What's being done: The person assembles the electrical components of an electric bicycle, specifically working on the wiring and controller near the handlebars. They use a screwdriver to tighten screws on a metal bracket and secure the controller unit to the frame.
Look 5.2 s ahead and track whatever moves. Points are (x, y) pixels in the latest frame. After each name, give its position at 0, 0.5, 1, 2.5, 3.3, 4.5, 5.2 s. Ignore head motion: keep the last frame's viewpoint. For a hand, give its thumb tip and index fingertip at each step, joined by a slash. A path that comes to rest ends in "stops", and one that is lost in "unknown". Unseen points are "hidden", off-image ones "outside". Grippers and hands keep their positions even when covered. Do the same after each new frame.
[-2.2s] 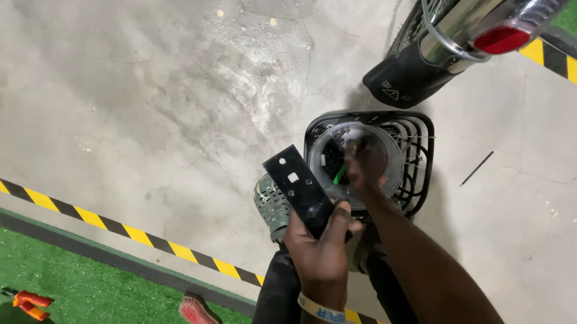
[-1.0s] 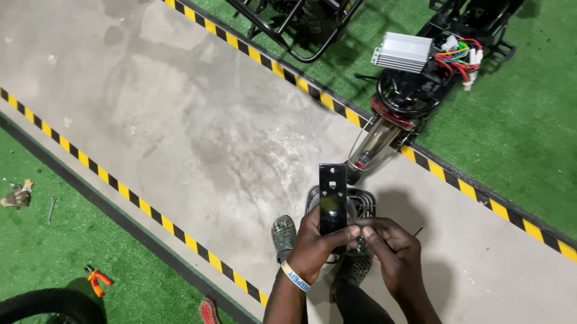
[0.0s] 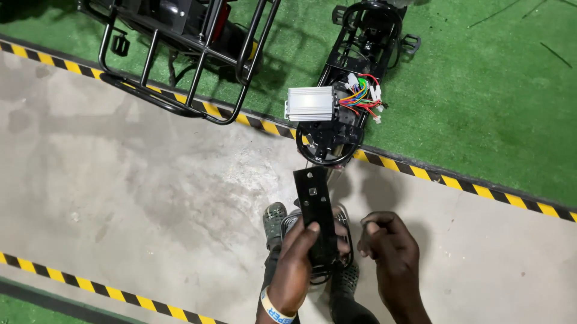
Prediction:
black metal bracket: (316, 216) (288, 167) (281, 149) (322, 179) (313, 170) (308, 160) (308, 159)
left hand: (316, 223)/(335, 207) (295, 155)/(297, 155) (255, 132)/(246, 125) (316, 137)/(316, 118) (324, 129)/(327, 122) (327, 119)/(336, 117) (335, 116)/(335, 118)
right hand: (371, 227)/(365, 225) (326, 157)/(320, 156) (351, 138)/(348, 137) (342, 118)/(343, 111) (334, 127)/(336, 123) (354, 155)/(357, 150) (331, 156)/(335, 152)

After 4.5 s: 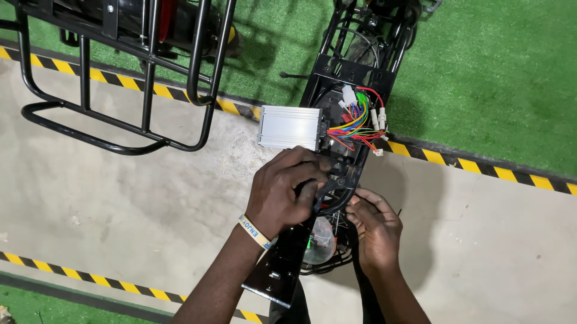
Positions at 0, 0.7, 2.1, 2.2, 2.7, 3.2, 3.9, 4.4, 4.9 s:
left hand: (313, 184)/(324, 180) (323, 182)/(322, 185) stops
right hand: (353, 201)/(356, 192) (325, 194)/(330, 187) (324, 194)/(329, 187) (323, 196)/(329, 186) (324, 196)/(327, 184) (324, 193)/(325, 183) (321, 194)/(322, 182) (325, 199)/(326, 183) (326, 197)/(325, 188)

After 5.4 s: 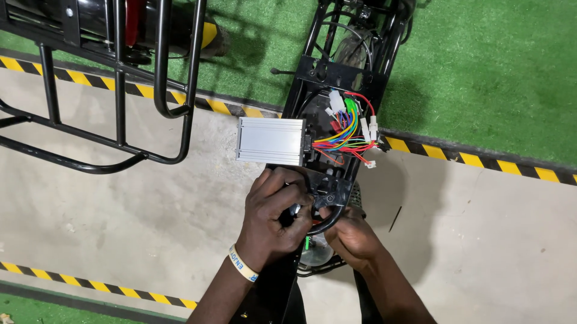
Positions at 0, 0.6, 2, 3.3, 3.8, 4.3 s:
black metal bracket: (273, 282) (275, 280) (275, 279) (274, 276) (273, 254) (285, 233)
left hand: (307, 204)/(305, 206) (310, 204)/(304, 205) (306, 203)/(303, 203) (308, 201)/(308, 207) (303, 215)/(299, 218) (304, 217)/(299, 217)
right hand: (323, 208)/(313, 200) (315, 210)/(318, 193) (311, 207)/(317, 192) (312, 203)/(315, 194) (312, 187)/(313, 186) (315, 191)/(311, 191)

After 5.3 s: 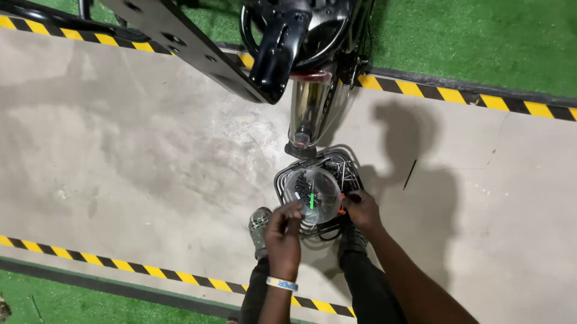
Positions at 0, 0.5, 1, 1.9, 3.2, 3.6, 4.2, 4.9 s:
clear plastic tub of screws: (312, 195) (313, 207) (312, 259) (299, 221) (313, 190) stops
left hand: (299, 214)/(299, 205) (297, 225)/(291, 218) (283, 253)/(288, 243) (277, 243)/(274, 237) (285, 199)/(282, 194) (291, 194)/(290, 191) (302, 189)/(304, 180) (290, 189)/(291, 190)
right hand: (342, 197)/(347, 197) (331, 223)/(336, 225) (340, 262)/(337, 247) (311, 185)/(315, 185) (303, 187)/(305, 186) (312, 187)/(310, 183) (310, 177)/(310, 175) (304, 181)/(307, 180)

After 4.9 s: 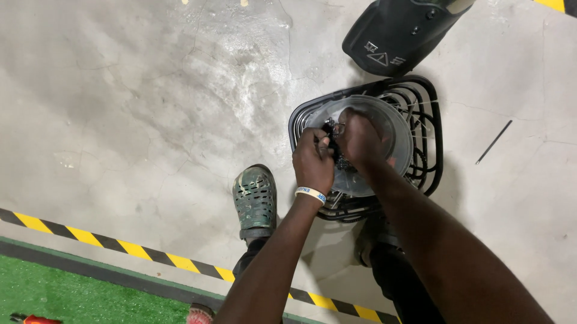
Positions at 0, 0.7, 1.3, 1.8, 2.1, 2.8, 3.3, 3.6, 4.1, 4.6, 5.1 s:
clear plastic tub of screws: (357, 146) (365, 148) (387, 151) (382, 150) stops
orange-handled screwdriver: (431, 163) (431, 163) (418, 186) hidden hidden hidden hidden hidden hidden hidden hidden
left hand: (322, 138)/(325, 141) (363, 161)/(365, 161) (372, 166)/(376, 167) unknown
right hand: (343, 127)/(345, 128) (440, 174)/(445, 173) (410, 183)/(410, 175) unknown

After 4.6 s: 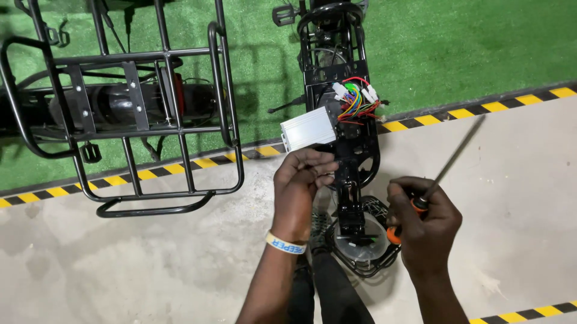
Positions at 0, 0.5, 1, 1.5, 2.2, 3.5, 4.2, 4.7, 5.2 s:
orange-handled screwdriver: (426, 194) (376, 152) (358, 155) (373, 140) (374, 143) (406, 158) (430, 143) (390, 137) (398, 115)
left hand: (316, 171)/(319, 157) (346, 158)/(361, 147) (336, 168)/(340, 172) (320, 170)/(324, 170) (339, 168)/(338, 166) (334, 172)/(332, 169) (334, 173)/(330, 172) (335, 172)/(331, 173) (335, 172)/(336, 166)
right hand: (393, 188)/(395, 185) (354, 170)/(358, 161) (341, 170)/(344, 163) (353, 153)/(356, 143) (351, 162)/(353, 153) (417, 188)/(408, 169) (475, 101)/(448, 106) (395, 132)/(392, 115) (381, 125)/(385, 114)

